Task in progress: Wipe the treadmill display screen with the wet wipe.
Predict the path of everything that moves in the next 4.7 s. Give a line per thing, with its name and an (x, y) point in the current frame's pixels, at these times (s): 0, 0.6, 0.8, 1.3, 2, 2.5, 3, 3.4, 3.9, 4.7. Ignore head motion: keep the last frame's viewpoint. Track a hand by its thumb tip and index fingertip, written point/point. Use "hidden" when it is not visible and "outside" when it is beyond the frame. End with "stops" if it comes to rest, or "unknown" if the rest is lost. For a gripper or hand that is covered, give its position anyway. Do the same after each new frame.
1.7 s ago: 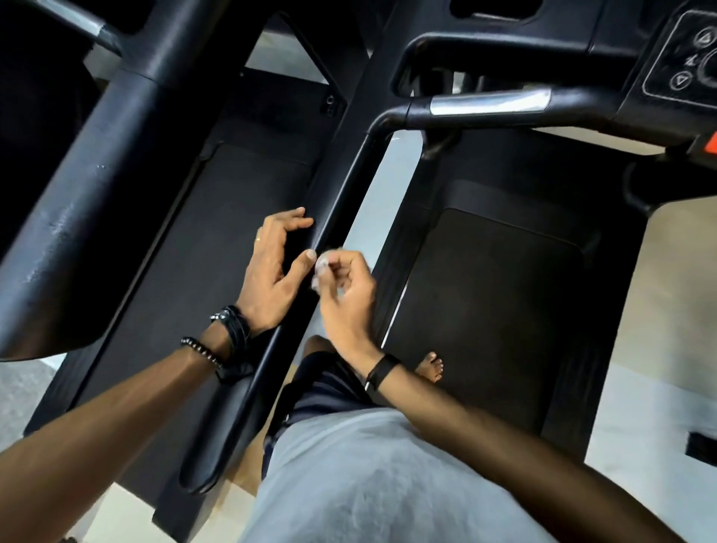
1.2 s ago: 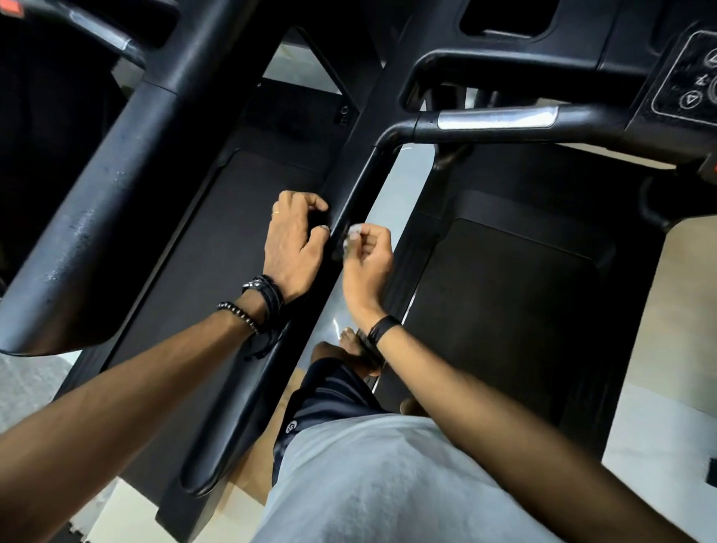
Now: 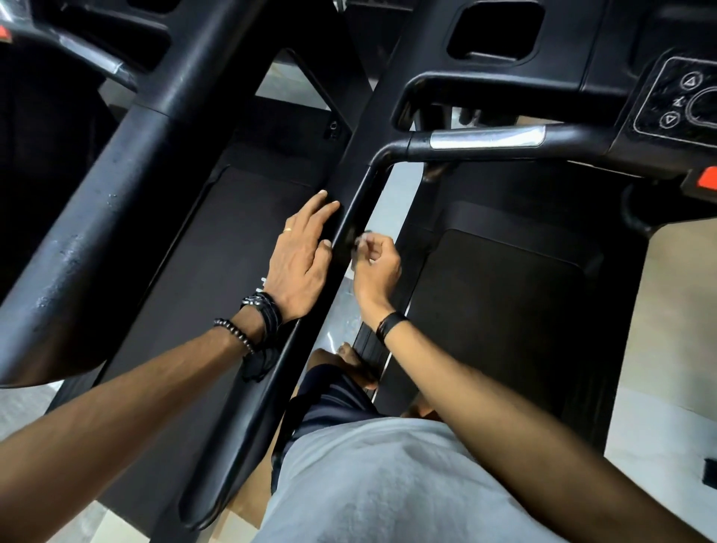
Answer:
white wet wipe: (360, 250) (356, 255) (370, 216) (374, 209) (380, 188) (392, 178) (390, 177) (409, 161) (551, 128) (502, 136)
left hand: (326, 239)/(334, 206) (335, 207)/(334, 205) (345, 201)/(343, 193) (353, 198)/(347, 184) (358, 197)/(358, 169) (374, 174)/(371, 136) (371, 174)/(370, 136) (369, 173)/(370, 136) (372, 175)/(372, 145) (379, 161)/(372, 145)
right hand: (362, 246)/(361, 238) (357, 255)/(356, 249) (370, 220)/(367, 214) (377, 221)/(373, 211) (378, 190)/(375, 185) (383, 183)/(377, 169) (383, 193)/(375, 179) (380, 207)/(393, 161) (506, 174)/(552, 127) (494, 160)/(502, 134)

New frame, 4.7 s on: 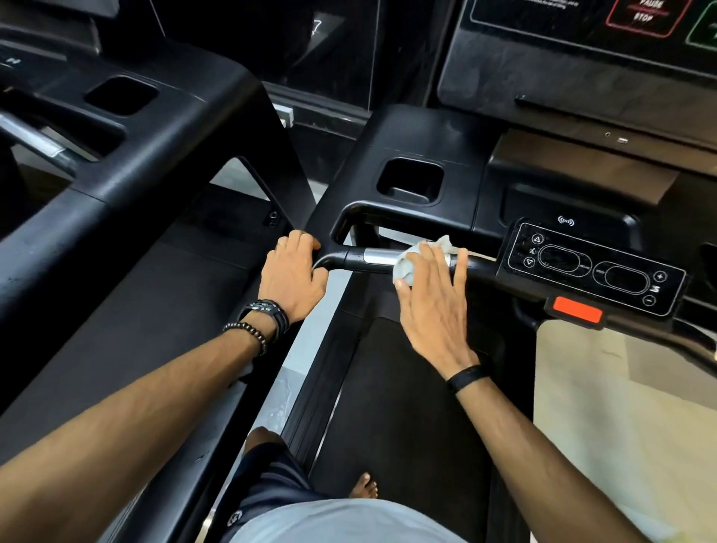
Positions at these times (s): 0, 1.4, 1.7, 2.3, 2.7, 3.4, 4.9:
white wet wipe: (419, 260) (432, 263) (458, 259) (378, 243) (388, 265) (466, 272) (515, 262)
left hand: (319, 269)/(313, 253) (324, 266)/(317, 244) (321, 265)/(317, 244) (323, 266)/(317, 243) (323, 266)/(317, 244) (322, 265)/(317, 244) (484, 239)/(461, 242)
right hand: (414, 277)/(419, 258) (425, 256)/(433, 262) (449, 275)/(448, 268) (364, 272)/(363, 251) (396, 264)/(389, 274) (473, 279)/(467, 271) (528, 286)/(518, 270)

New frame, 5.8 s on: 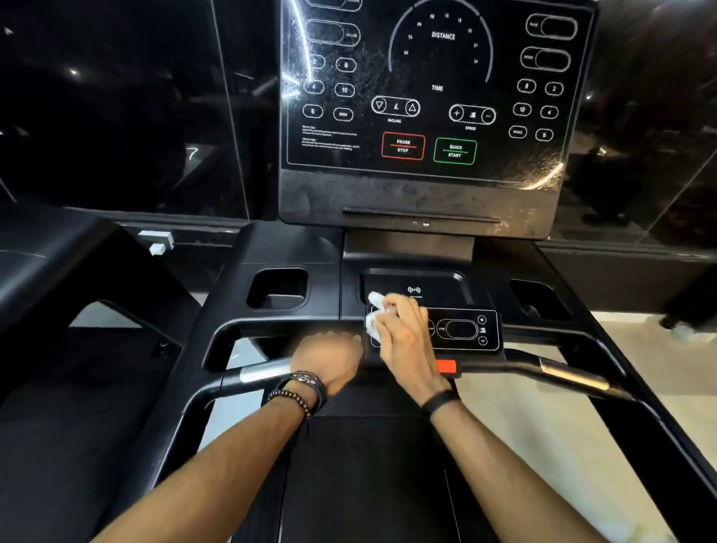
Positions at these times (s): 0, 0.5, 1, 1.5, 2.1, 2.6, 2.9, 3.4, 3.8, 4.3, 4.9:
white wet wipe: (375, 316) (428, 311) (484, 319) (383, 332) (491, 349) (492, 315) (497, 355) (383, 346) (403, 351) (461, 374) (504, 363)
right hand: (383, 323)/(376, 327) (433, 319)/(425, 316) (482, 326)/(480, 324) (389, 344)/(378, 341) (491, 354)/(491, 346) (493, 324)/(491, 319) (498, 362)/(496, 357) (386, 357)/(379, 352) (409, 363)/(402, 357) (463, 383)/(460, 371) (503, 367)/(502, 359)

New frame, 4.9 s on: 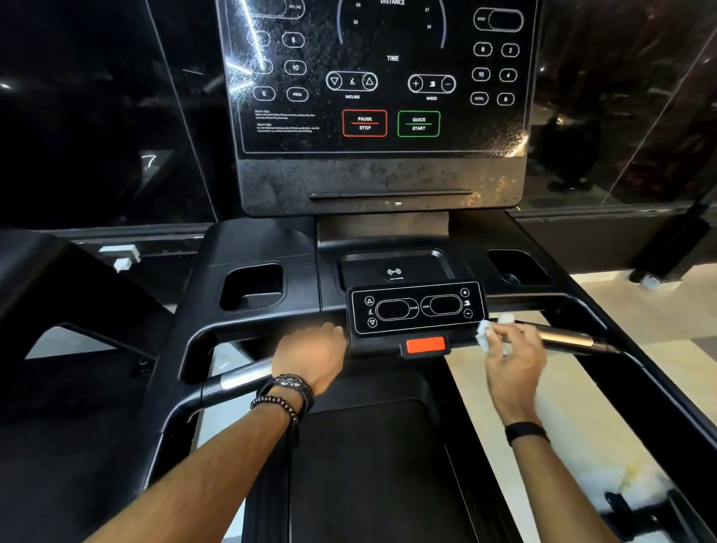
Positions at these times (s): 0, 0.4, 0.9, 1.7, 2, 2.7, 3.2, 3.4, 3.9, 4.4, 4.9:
white wet wipe: (490, 333) (483, 331) (495, 326) (492, 325) (493, 326) (491, 326) (490, 326) (491, 328) (605, 346) (592, 332) (517, 324)
left hand: (338, 325)/(330, 343) (338, 325)/(328, 344) (345, 326)/(327, 334) (454, 282)/(429, 266) (465, 296)/(434, 281) (463, 291)/(435, 281) (480, 281)/(440, 279) (499, 286)/(457, 284) (504, 276)/(462, 290) (497, 272)/(460, 288) (497, 272)/(461, 288)
right hand: (488, 336)/(487, 329) (487, 333)/(485, 327) (494, 329)/(493, 321) (493, 329)/(489, 322) (493, 327)/(490, 322) (502, 332)/(491, 323) (503, 330)/(492, 326) (502, 331)/(491, 327) (597, 357)/(586, 352) (601, 352)/(580, 344) (540, 325)/(524, 325)

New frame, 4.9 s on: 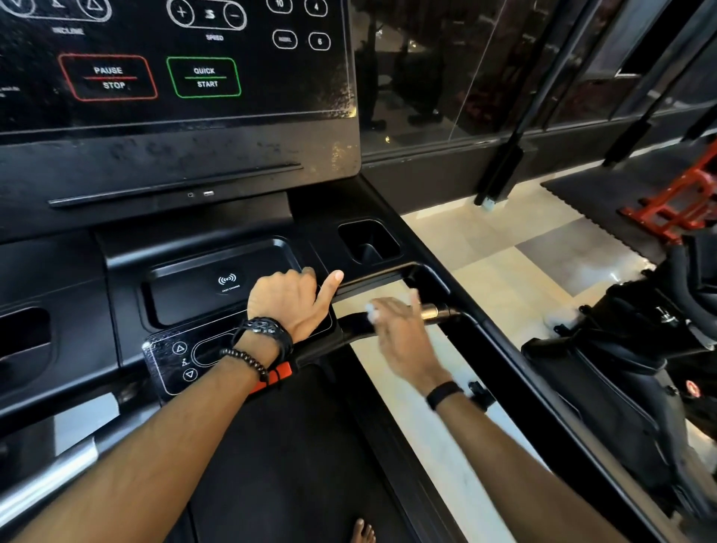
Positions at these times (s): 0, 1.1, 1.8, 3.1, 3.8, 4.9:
white wet wipe: (372, 312) (379, 318) (356, 337) (360, 311) (360, 313) (447, 336)
left hand: (338, 272)/(304, 292) (341, 273)/(306, 290) (339, 272)/(305, 294) (337, 271)/(305, 292) (335, 271)/(303, 293) (436, 339)/(408, 314)
right hand: (392, 311)/(379, 310) (326, 327)/(380, 314) (366, 333)/(343, 326) (367, 328)/(366, 310) (374, 314)/(366, 311) (455, 350)/(446, 336)

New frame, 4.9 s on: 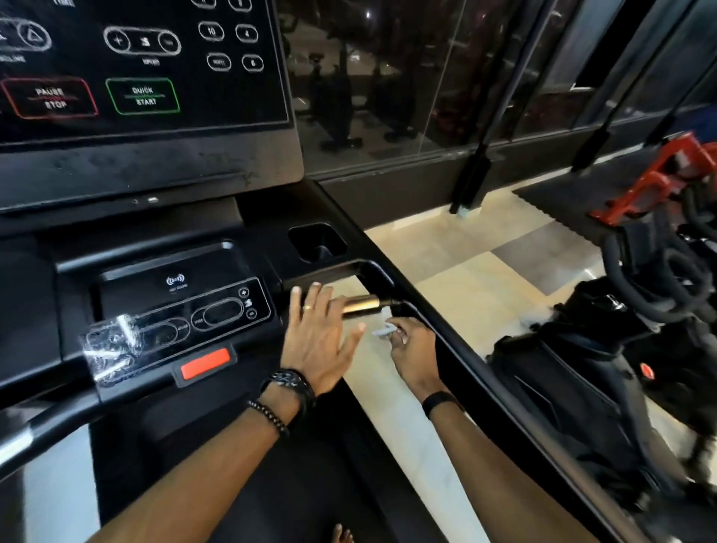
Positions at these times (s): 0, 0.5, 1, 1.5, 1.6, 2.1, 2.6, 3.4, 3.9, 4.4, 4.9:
white wet wipe: (388, 325) (486, 503) outside outside outside outside outside outside outside outside outside
left hand: (361, 320)/(342, 302) (500, 498)/(496, 484) outside outside outside outside outside outside outside outside outside
right hand: (395, 337)/(387, 325) (487, 500)/(488, 493) outside (660, 539)/(639, 513) (666, 541)/(640, 512) (654, 535)/(604, 490) (600, 508)/(570, 461) (561, 493)/(544, 438) stops

